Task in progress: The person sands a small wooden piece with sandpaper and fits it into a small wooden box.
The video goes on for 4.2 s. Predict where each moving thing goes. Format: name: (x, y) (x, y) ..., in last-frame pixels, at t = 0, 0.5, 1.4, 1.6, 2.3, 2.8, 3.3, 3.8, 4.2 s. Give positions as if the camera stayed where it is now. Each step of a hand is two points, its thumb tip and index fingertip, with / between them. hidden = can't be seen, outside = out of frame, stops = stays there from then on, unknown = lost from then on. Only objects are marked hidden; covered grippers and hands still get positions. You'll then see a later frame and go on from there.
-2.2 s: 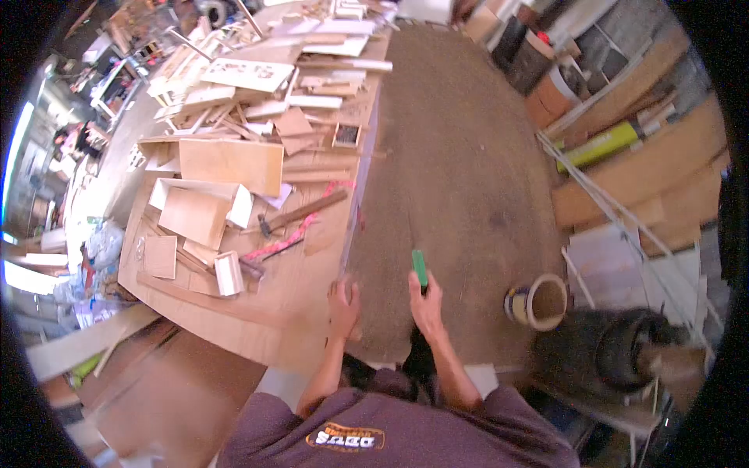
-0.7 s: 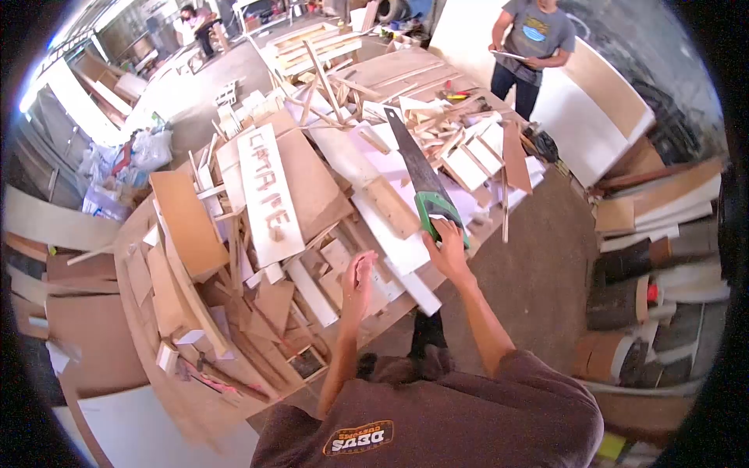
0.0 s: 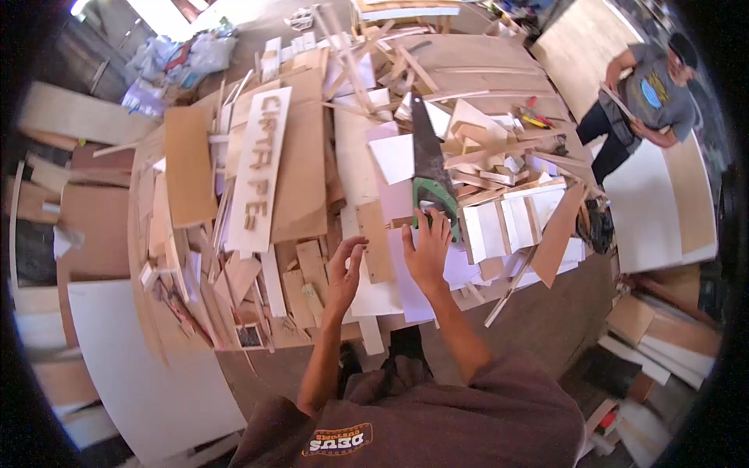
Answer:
hand saw with green handle: (429, 170) (318, 312) (318, 312) (318, 312) (318, 312) (318, 312) (318, 312) hidden hidden
long thin wooden strip: (142, 292) (142, 292) (142, 292) (141, 289) (131, 305) (121, 287) (123, 275) (143, 258) (145, 256)
small flat wooden piece: hidden hidden (156, 362) (158, 356) (133, 366) (115, 351) (112, 341) (129, 347) (122, 348)
left hand: (359, 246)/(363, 240) (228, 373)/(232, 363) (160, 379)/(163, 376) (158, 358)/(161, 357) (122, 355)/(131, 354) (115, 340)/(120, 339) (113, 327)/(118, 327) (142, 329)/(145, 328) (136, 328)/(143, 322)
right hand: (406, 228)/(418, 213) (249, 363)/(243, 350) (164, 367)/(160, 358) (156, 353)/(154, 340) (129, 364)/(135, 356) (114, 354)/(118, 345) (110, 341)/(115, 332) (128, 344)/(132, 344) (122, 345)/(123, 344)

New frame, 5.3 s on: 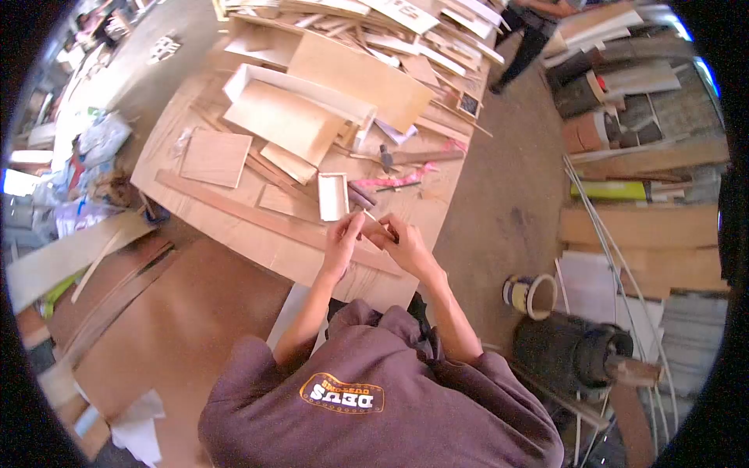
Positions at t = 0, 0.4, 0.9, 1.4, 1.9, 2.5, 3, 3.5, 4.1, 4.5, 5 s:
small flat wooden piece: (374, 226) (361, 218) (415, 230) (481, 247) (461, 233) (422, 240) (408, 216) (408, 212) (448, 240) (420, 250) (417, 230)
purple-brown sandpaper: (362, 195) (362, 195) (362, 195) (362, 195) (362, 195) (360, 197) (386, 199) (377, 201) (393, 246) (368, 253) (351, 240)
left hand: (362, 218)/(368, 220) (342, 206)/(353, 208) (396, 227)/(394, 215) (470, 267)/(462, 236) (417, 259)/(407, 247) (372, 217)/(375, 198) (386, 192)/(388, 184) (375, 191)/(371, 178) (394, 255)/(382, 243) (359, 268)/(349, 258) (322, 261)/(316, 252)
right hand: (377, 234)/(383, 228) (369, 224)/(373, 229) (450, 225)/(446, 224) (483, 258)/(489, 224) (472, 226)/(466, 225) (416, 236)/(418, 232) (400, 212)/(405, 207) (393, 206)/(401, 202) (432, 238)/(439, 231) (402, 255)/(408, 246) (399, 228)/(404, 222)

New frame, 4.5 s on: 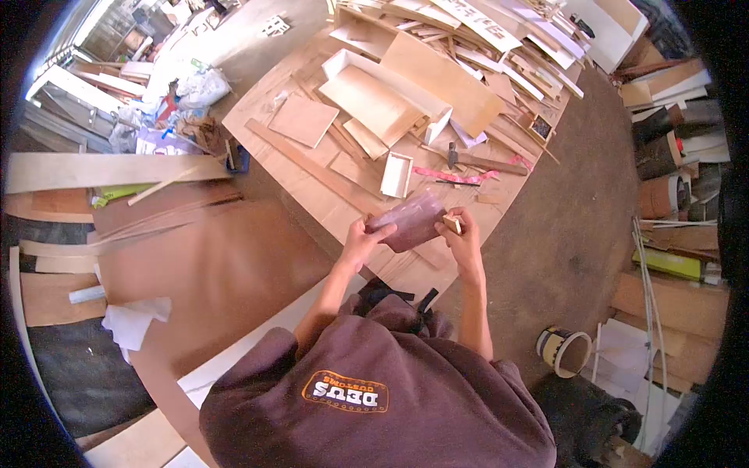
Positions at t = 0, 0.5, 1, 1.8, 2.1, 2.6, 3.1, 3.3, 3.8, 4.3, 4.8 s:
small flat wooden piece: (453, 223) (454, 201) (452, 213) (472, 200) (453, 204) (425, 225) (386, 249) (384, 250) (385, 239) hidden hidden
purple-brown sandpaper: (408, 221) (387, 201) (391, 197) (416, 210) (411, 226) (380, 234) (355, 232) (354, 234) (349, 232) stops
left hand: (393, 225)/(388, 217) (363, 210)/(362, 204) (367, 196)/(368, 184) (372, 218)/(368, 212) (374, 248)/(365, 237) (344, 238)/(337, 230) (336, 223)/(333, 206) (340, 227)/(333, 213) (356, 232)/(339, 223) (354, 237)/(336, 228) (353, 241)/(336, 227)
right hand: (436, 225)/(443, 219) (438, 196)/(445, 193) (436, 212)/(441, 208) (455, 206)/(461, 198) (441, 212)/(445, 203) (412, 235)/(417, 226) (378, 252)/(384, 239) (379, 254)/(385, 242) (378, 245)/(384, 237) (373, 234)/(369, 223) (358, 230)/(356, 222)

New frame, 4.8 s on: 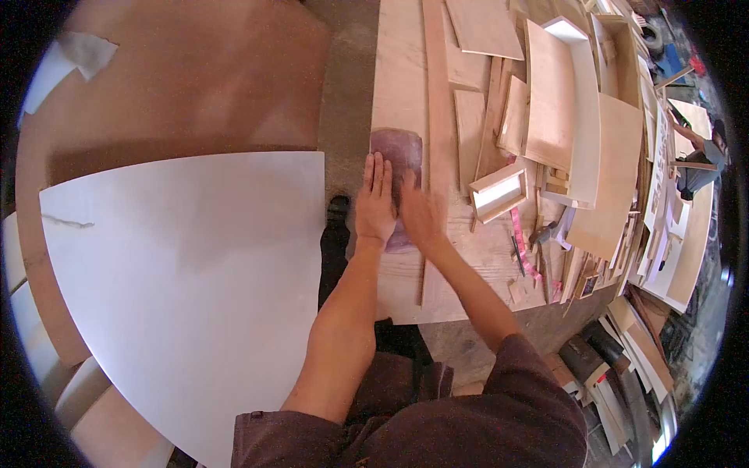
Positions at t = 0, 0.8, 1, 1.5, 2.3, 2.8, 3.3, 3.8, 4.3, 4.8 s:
small flat wooden piece: hidden hidden hidden hidden hidden hidden (399, 206) (400, 182) (401, 157) (401, 132)
left hand: (383, 193)/(387, 159) (381, 185)/(363, 156) stops
right hand: (404, 189)/(411, 176) (399, 188)/(405, 182) (393, 153)/(401, 149) (393, 185)/(401, 177) (399, 174)/(404, 169) (403, 209)/(408, 197) (397, 204)/(403, 200) (395, 186)/(405, 183) (389, 158)/(398, 158) (390, 138)/(399, 137)

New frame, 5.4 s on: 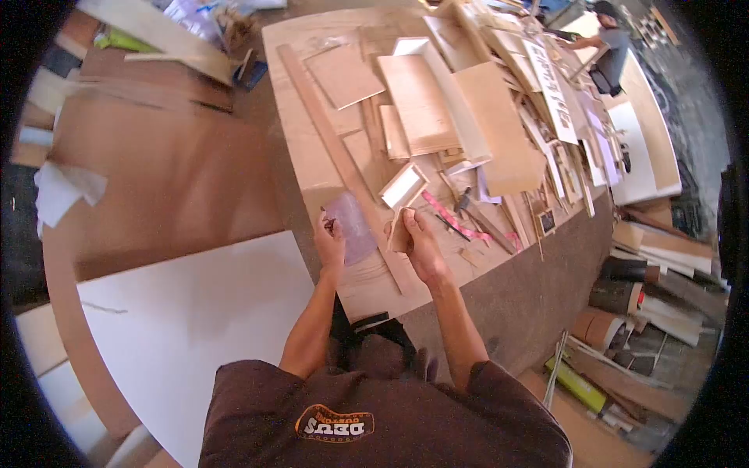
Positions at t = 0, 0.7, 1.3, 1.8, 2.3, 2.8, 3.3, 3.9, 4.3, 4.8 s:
small flat wooden piece: (399, 232) (485, 250) (415, 259) (363, 265) (360, 258) (364, 262) (368, 261) (379, 271) (380, 270) (383, 281)
purple-brown sandpaper: (350, 228) (442, 228) hidden hidden hidden hidden hidden hidden hidden hidden
left hand: (338, 221)/(327, 211) (437, 224)/(439, 211) (416, 272)/(415, 242) (344, 261)/(344, 234) (337, 260)/(333, 234) (342, 265)/(337, 239) (343, 267)/(341, 231) (345, 268)/(348, 252) (334, 265)/(352, 260) (373, 291)/(370, 267)
right hand: (411, 209)/(397, 217) (508, 246)/(490, 223) (425, 265)/(426, 255) (403, 268)/(408, 248) (386, 260)/(388, 251) (367, 277)/(368, 260) (367, 273)/(376, 244) (380, 283)/(383, 259) (395, 284)/(406, 261) (388, 286)/(403, 266)

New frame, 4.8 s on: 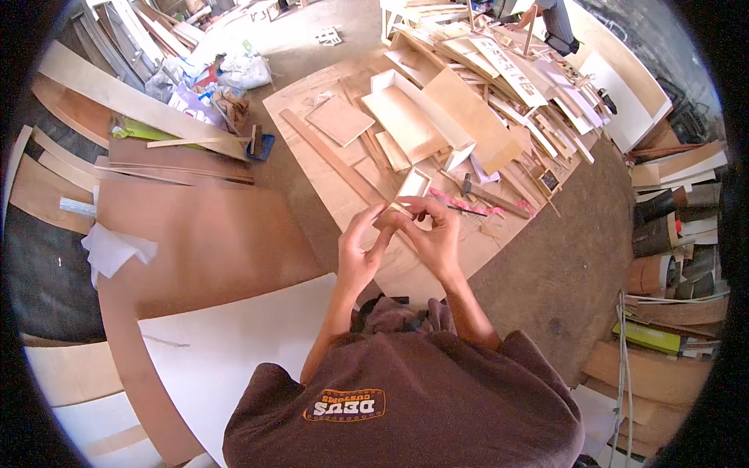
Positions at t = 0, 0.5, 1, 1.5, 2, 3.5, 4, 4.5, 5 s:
small flat wooden piece: (394, 215) (425, 218) (482, 215) (480, 202) (434, 212) (382, 249) (375, 240) (379, 241) (368, 223)
purple-brown sandpaper: hidden hidden (441, 210) (456, 207) (403, 233) (375, 246) (369, 242) (373, 244) (362, 240)
left hand: (390, 225)/(382, 207) (423, 222)/(415, 215) (447, 224)/(433, 215) (465, 211)/(447, 203) (407, 236)/(392, 230) (356, 246)/(352, 249) (356, 246)/(356, 251) stops
right hand: (399, 218)/(404, 200) (436, 207)/(436, 199) (484, 215)/(481, 217) (479, 203)/(478, 200) (432, 215)/(431, 214) (382, 248)/(380, 245) (377, 242)/(373, 238) (377, 239)/(373, 237) (366, 227)/(366, 224)

